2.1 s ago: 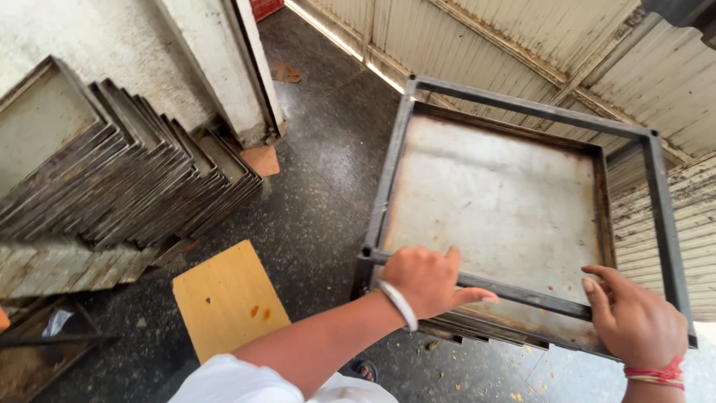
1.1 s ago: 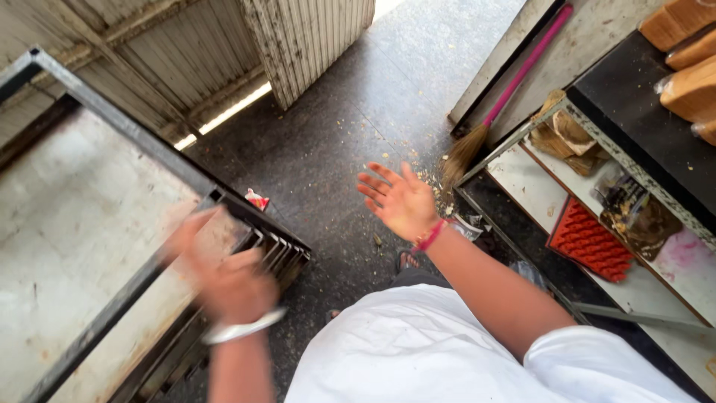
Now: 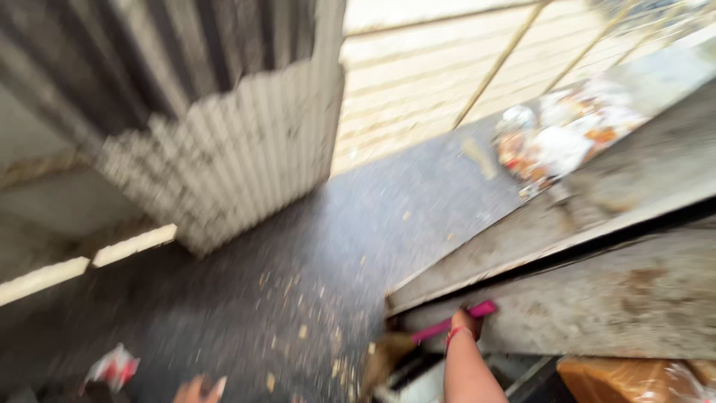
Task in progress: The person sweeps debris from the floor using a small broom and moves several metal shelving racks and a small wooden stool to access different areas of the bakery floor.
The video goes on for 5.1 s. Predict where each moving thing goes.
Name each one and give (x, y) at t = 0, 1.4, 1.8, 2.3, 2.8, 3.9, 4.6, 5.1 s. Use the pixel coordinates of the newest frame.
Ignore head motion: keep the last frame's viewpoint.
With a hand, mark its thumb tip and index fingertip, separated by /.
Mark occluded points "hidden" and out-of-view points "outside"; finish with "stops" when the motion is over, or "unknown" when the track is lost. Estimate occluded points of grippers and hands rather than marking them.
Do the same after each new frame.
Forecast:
pink-handled broom: (431, 331) outside outside hidden hidden hidden hidden hidden
left hand: (225, 381)/(206, 377) outside outside outside outside unknown
right hand: (468, 299)/(465, 308) outside outside outside unknown

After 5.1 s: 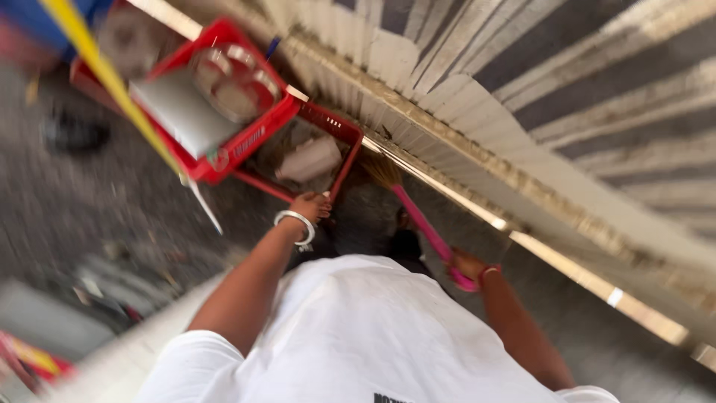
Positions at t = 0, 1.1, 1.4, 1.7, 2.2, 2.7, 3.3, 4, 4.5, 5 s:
pink-handled broom: (416, 216) (463, 304) (525, 351) (433, 314) (488, 360) (421, 332) (542, 394) outside (575, 367) outside
brown wrapper scrap: (407, 290) (407, 290) (407, 290) (407, 290) (407, 290) (407, 290) (648, 386) (667, 353) stops
left hand: (328, 192)/(329, 199) (441, 250)/(432, 250) (433, 255)/(426, 254) (417, 239)/(410, 243) (463, 260)/(453, 262) (520, 249)/(507, 248) (537, 271)/(523, 268) (615, 338)/(600, 337) (633, 344)/(618, 343) (664, 332)/(645, 330)
right hand: (447, 260)/(441, 258) (433, 339)/(432, 337) (474, 355)/(476, 359) (389, 389)/(404, 377) (445, 385)/(458, 384) (355, 373)/(373, 378) (463, 386)/(473, 396) outside outside outside

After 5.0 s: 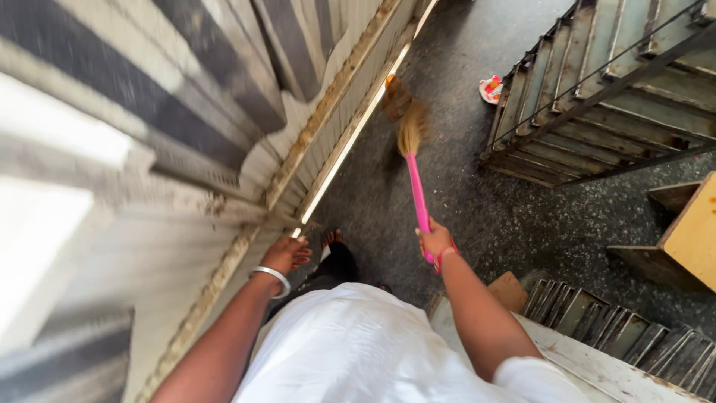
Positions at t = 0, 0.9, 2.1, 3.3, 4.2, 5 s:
pink-handled broom: (414, 174) (433, 133) (463, 191) (474, 264) (478, 170) (503, 61)
left hand: (303, 237)/(307, 246) (318, 188)/(320, 198) (381, 172)/(378, 180) (394, 180)/(391, 188) (439, 146)/(434, 155) (457, 52)/(454, 61)
right hand: (416, 230)/(417, 217) (459, 149)/(460, 156) (449, 244)/(458, 233) (465, 306)/(469, 306) (471, 187)/(470, 194) (500, 64)/(498, 69)

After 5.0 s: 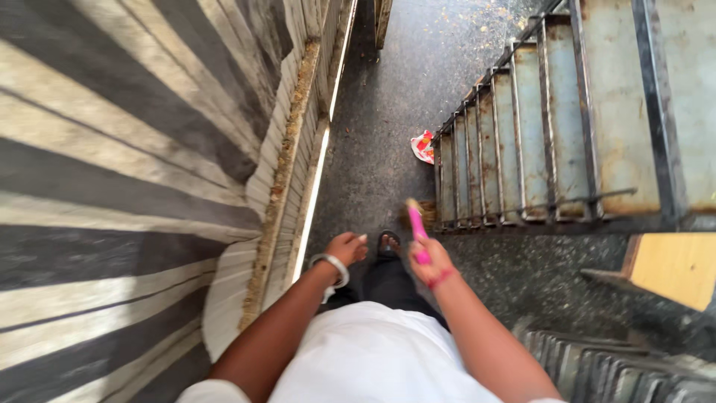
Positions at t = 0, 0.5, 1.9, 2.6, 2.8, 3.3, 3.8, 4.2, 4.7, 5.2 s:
pink-handled broom: (417, 224) (427, 142) (403, 131) (448, 121) (400, 165) (396, 148) (433, 180) (425, 196) (564, 360) outside
left hand: (367, 233)/(367, 239) (338, 225)/(341, 232) (312, 238)/(313, 243) (314, 230)/(315, 237) (310, 238)/(313, 246) (311, 237)/(313, 246) (326, 238)/(328, 247) (376, 229)/(374, 237) (439, 277)/(433, 283) (617, 309)/(608, 302)
right hand: (416, 230)/(415, 233) (423, 192)/(426, 197) (409, 192)/(409, 199) (439, 178)/(440, 181) (432, 235)/(435, 238) (413, 216)/(416, 223) (430, 232)/(435, 236) (468, 299)/(470, 294) outside/(573, 402) outside

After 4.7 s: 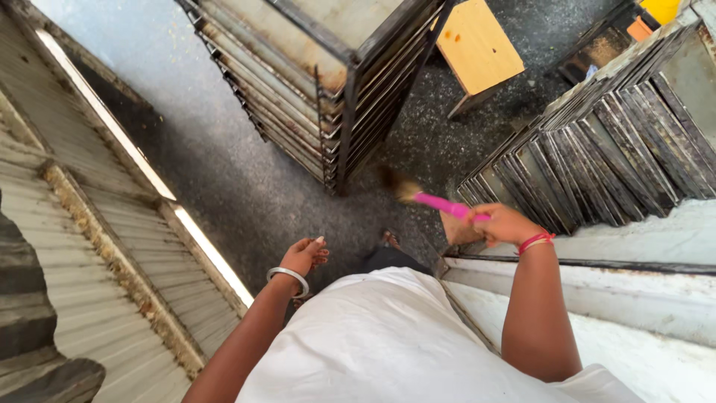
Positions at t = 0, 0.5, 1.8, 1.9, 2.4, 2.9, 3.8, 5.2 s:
metal tray rack: (324, 73) (324, 73) (320, 33) (322, 40) (353, 28) (353, 50) (321, 332) outside
pink-handled broom: (434, 201) (539, 86) outside outside outside outside (500, 65) (396, 158)
left hand: (320, 238)/(324, 245) (409, 144)/(407, 143) (429, 4)/(400, 1) (424, 8)/(399, 14) outside/(430, 8) (524, 13)/(486, 65) outside (438, 232)/(463, 277)
right hand: (470, 225)/(463, 220) (571, 37)/(577, 40) outside outside outside outside (466, 7)/(454, 24) (396, 230)/(353, 255)

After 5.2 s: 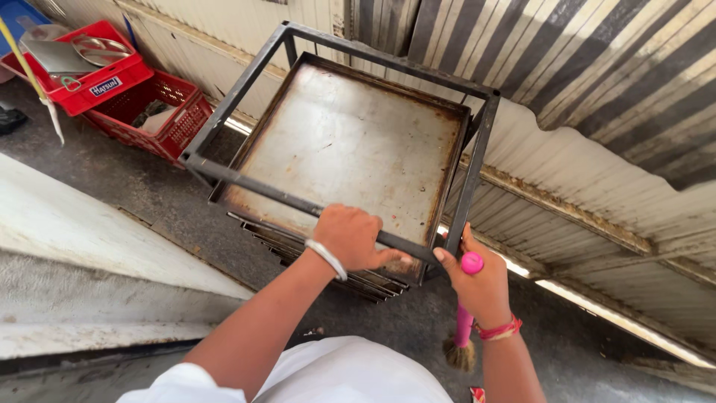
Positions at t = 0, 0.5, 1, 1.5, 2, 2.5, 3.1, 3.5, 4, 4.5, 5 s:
metal tray rack: (341, 168) (318, 105) (293, 90) (316, 153) (316, 153) (316, 153) (316, 153) (316, 153) (316, 153) hidden hidden
pink-handled broom: (464, 319) (419, 239) (375, 222) (395, 337) (396, 365) outside (461, 302) (563, 370) (553, 317) outside (643, 390)
left hand: (406, 262)/(363, 242) (362, 173)/(326, 156) (329, 159)/(299, 144) (435, 218)/(433, 193) (456, 364)/(459, 342) (462, 329)/(455, 312) (507, 277)/(499, 264) (532, 247)/(521, 240) (589, 260)/(572, 251) (658, 305)/(640, 290) (627, 299)/(604, 285)
right hand: (438, 251)/(461, 220) (390, 169)/(416, 150) (377, 193)/(386, 179) (438, 388)/(433, 386) outside outside (468, 367)/(477, 359) (521, 396)/outside (550, 385)/(563, 380) outside outside

